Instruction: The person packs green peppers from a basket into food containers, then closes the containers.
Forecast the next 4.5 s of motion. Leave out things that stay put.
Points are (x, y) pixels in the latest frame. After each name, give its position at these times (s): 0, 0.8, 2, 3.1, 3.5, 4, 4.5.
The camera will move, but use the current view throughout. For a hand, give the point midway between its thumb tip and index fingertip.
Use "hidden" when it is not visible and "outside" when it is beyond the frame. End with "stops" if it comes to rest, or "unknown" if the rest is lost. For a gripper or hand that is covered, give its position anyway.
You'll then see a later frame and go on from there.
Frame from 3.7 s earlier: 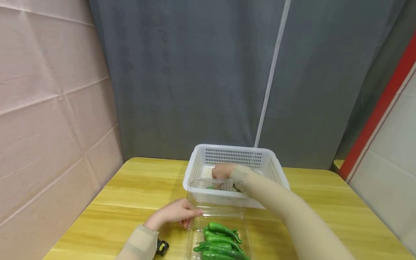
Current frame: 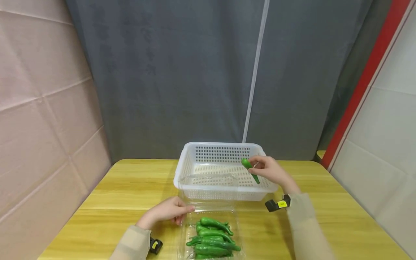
clear plastic clamshell container: (209, 227) (209, 227) (209, 227) (216, 226) (218, 225) (220, 222) (224, 221)
green pepper: (251, 170) (255, 170) (212, 216) (218, 223) (228, 212) stops
left hand: (187, 218) (186, 217) (189, 217) (196, 212) (198, 210) (201, 201) (200, 199)
right hand: (248, 169) (251, 169) (210, 220) (221, 226) (252, 233) (256, 238) (258, 233)

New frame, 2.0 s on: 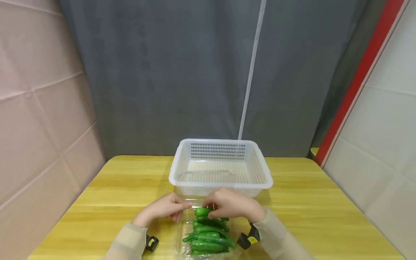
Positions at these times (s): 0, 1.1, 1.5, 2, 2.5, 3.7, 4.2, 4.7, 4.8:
clear plastic clamshell container: (207, 223) (211, 223) (213, 222) (216, 218) (219, 218) (219, 218) (220, 217) stops
green pepper: (208, 213) (214, 220) (224, 209) stops
left hand: (184, 214) (192, 209) (193, 206) (197, 197) (195, 196) (195, 199) (190, 229) (192, 235) (192, 235)
right hand: (206, 217) (216, 222) (247, 229) (251, 234) (253, 229) (250, 245) (252, 239) stops

